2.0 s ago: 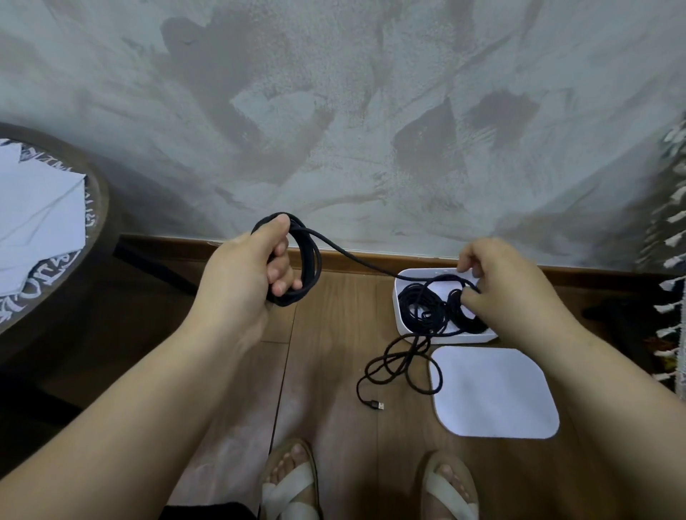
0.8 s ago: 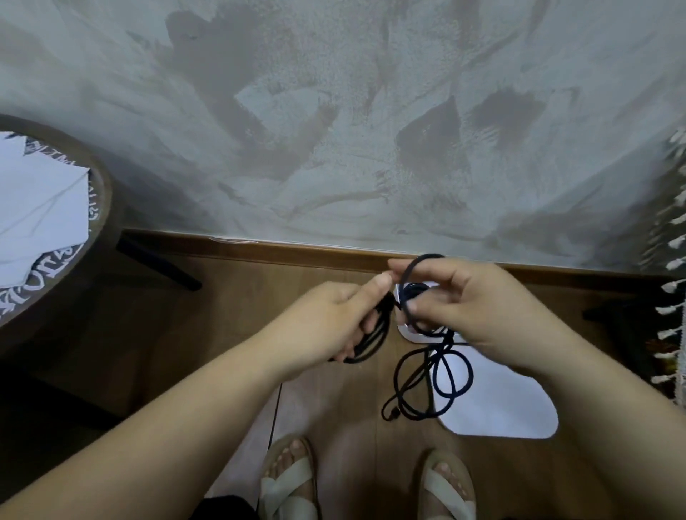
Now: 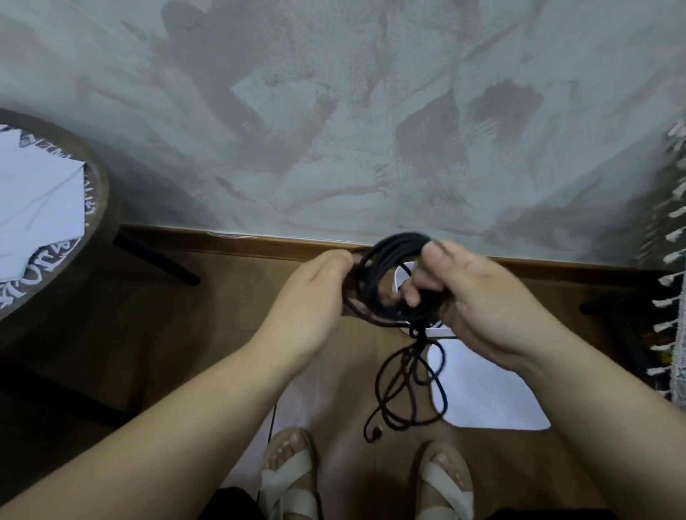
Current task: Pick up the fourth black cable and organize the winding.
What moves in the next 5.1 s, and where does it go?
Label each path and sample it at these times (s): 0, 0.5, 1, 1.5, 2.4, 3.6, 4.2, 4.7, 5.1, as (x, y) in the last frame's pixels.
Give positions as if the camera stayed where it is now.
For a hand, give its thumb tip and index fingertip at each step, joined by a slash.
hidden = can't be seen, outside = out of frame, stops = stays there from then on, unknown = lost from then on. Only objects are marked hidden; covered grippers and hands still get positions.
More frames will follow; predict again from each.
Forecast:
black USB cable: (399, 279) (398, 288) (395, 297) (308, 250) (308, 268) (345, 275) (376, 306) (375, 280) (375, 285)
left hand: (345, 253)/(377, 275) (422, 271)/(406, 243) (397, 245)/(391, 279) (275, 210)/(277, 229) (278, 232)/(292, 250) (347, 232)/(342, 268) (344, 233)/(368, 286) (388, 248)/(372, 275) (384, 230)/(362, 263)
right hand: (414, 241)/(400, 271) (394, 256)/(400, 275) (407, 248)/(390, 272) (382, 307)/(382, 318) (394, 276)/(380, 285) (368, 339)/(347, 350) (395, 262)/(406, 289) (424, 228)/(424, 239) (398, 254)/(390, 238)

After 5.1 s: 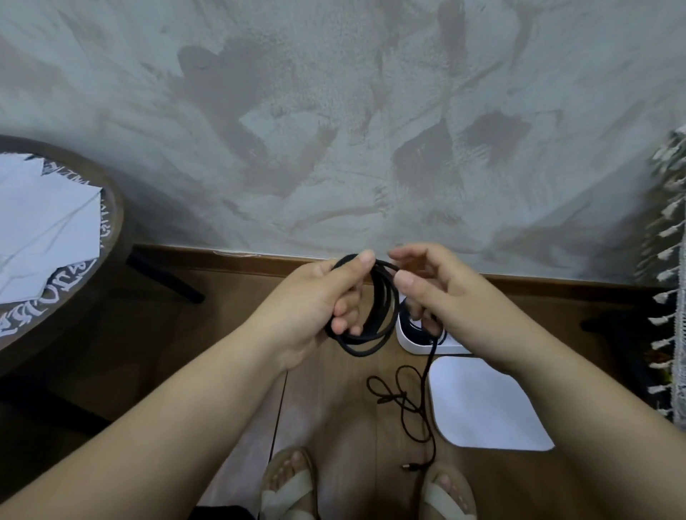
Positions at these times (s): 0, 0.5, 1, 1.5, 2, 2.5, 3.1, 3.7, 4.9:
black USB cable: (370, 305) (385, 324) (289, 268) (376, 323) (388, 337) (386, 340) (324, 274) (356, 283) (297, 267)
left hand: (377, 253)/(358, 284) (393, 268)/(390, 298) (256, 222)/(266, 247) (394, 274)/(387, 319) (401, 280)/(393, 313) (394, 275)/(379, 310) (304, 222)/(299, 255) (343, 217)/(325, 263) (271, 223)/(273, 248)
right hand: (391, 276)/(384, 261) (392, 258)/(376, 297) (375, 341)/(379, 356) (352, 346)/(360, 344) (377, 303)/(364, 282) (386, 277)/(374, 306) (389, 344)/(388, 330) (420, 301)/(429, 304) (463, 256)/(431, 264)

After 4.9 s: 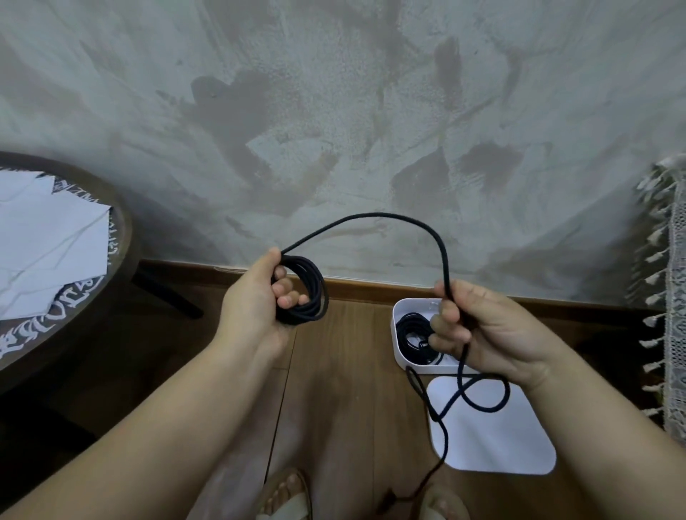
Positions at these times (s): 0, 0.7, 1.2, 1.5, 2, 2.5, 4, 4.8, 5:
black USB cable: (302, 289) (310, 297) (271, 289) (343, 307) (386, 359) (316, 280) (349, 294) (290, 287) (339, 309)
left hand: (277, 245)/(279, 270) (287, 251)/(288, 278) (237, 250)/(250, 268) (347, 272)/(340, 309) (408, 302)/(379, 339) (292, 221)/(296, 264) (330, 231)/(325, 277) (249, 241)/(276, 269) (331, 256)/(335, 300)
right hand: (460, 283)/(429, 289) (451, 275)/(446, 279) (388, 344)/(404, 367) (340, 397)/(341, 396) (386, 307)/(399, 312) (378, 337)/(370, 312) (345, 371)/(332, 326) (347, 378)/(344, 376) (339, 388)/(329, 379)

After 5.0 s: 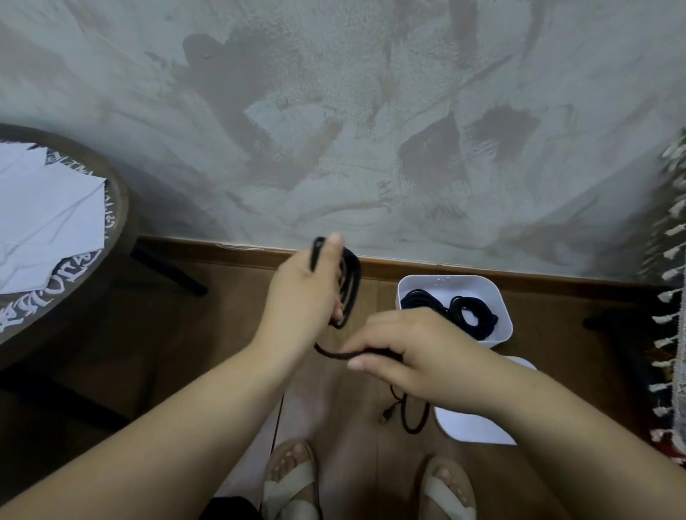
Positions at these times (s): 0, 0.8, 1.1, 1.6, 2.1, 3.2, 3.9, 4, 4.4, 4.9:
black USB cable: (343, 281) (332, 273) (332, 274) (323, 265) (291, 264) (391, 335) (389, 314) (365, 295) (286, 266) (390, 348)
left hand: (334, 226)/(339, 272) (318, 207)/(316, 253) (337, 235)/(326, 269) (309, 195)/(301, 248) (258, 213)/(272, 246) (407, 286)/(387, 308) (387, 258)/(383, 293) (353, 250)/(340, 277) (251, 224)/(266, 248) (383, 260)/(400, 330)
right hand: (343, 361)/(333, 353) (403, 284)/(384, 294) (360, 315)/(367, 305) (478, 257)/(468, 265) (366, 365)/(356, 347) (388, 267)/(375, 310) (402, 250)/(364, 297) (397, 261)/(383, 306) (385, 318)/(384, 308) (368, 319)/(370, 313)

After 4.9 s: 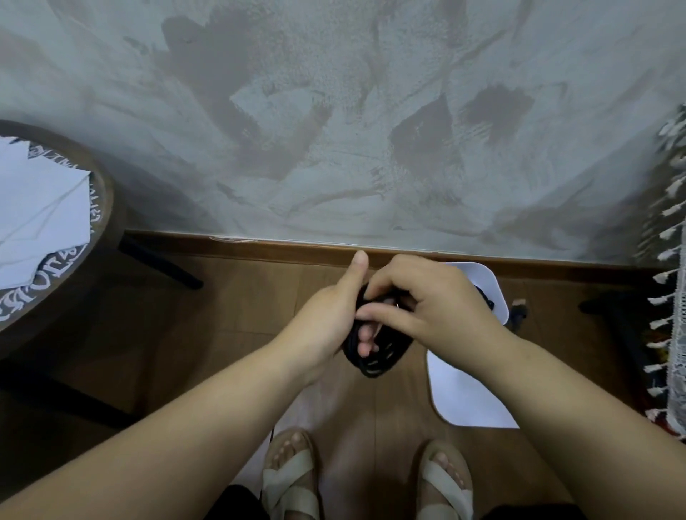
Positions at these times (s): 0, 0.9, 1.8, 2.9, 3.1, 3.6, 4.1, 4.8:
black USB cable: (379, 335) (368, 297) (363, 299) (334, 283) (338, 295) (367, 296) stops
left hand: (370, 245)/(390, 316) (367, 260)/(357, 290) (365, 259)/(348, 294) (337, 245)/(327, 251) (346, 261)/(339, 257) (366, 257)/(358, 281) (357, 254)/(357, 265) (363, 265)/(352, 274)
right hand: (355, 305)/(359, 300) (380, 260)/(373, 284) (363, 304)/(351, 289) (391, 265)/(376, 274) (400, 280)/(387, 273) (398, 268)/(380, 266) (377, 281)/(364, 267) (357, 293)/(350, 302)

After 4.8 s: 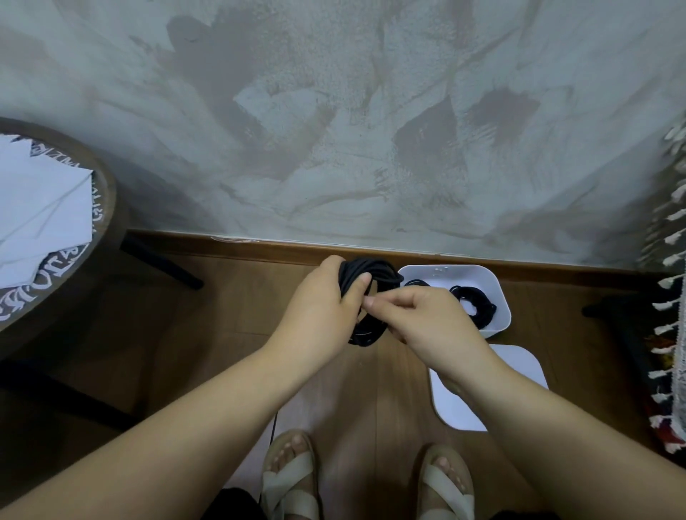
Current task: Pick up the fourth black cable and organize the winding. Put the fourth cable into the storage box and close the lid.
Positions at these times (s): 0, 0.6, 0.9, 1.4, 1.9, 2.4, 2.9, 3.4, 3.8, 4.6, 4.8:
black USB cable: (370, 295) (376, 288) (381, 292) (375, 287) (370, 285) (369, 290) (367, 286) (374, 297) (376, 318) (473, 300) (472, 302)
left hand: (367, 267)/(356, 276) (377, 266)/(363, 272) (384, 273)/(372, 280) (377, 270)/(365, 273) (370, 265)/(360, 264) (368, 265)/(356, 268) (361, 251)/(360, 273) (373, 263)/(371, 290) (370, 293)/(367, 300) (468, 285)/(462, 283) (467, 285)/(462, 280)
right hand: (361, 296)/(354, 305) (375, 281)/(370, 288) (381, 285)/(388, 294) (379, 278)/(379, 286) (379, 272)/(376, 282) (388, 269)/(380, 282) (392, 293)/(403, 294) (387, 267)/(377, 280) (383, 303)/(370, 302) (488, 300)/(489, 292) (484, 301)/(486, 294)

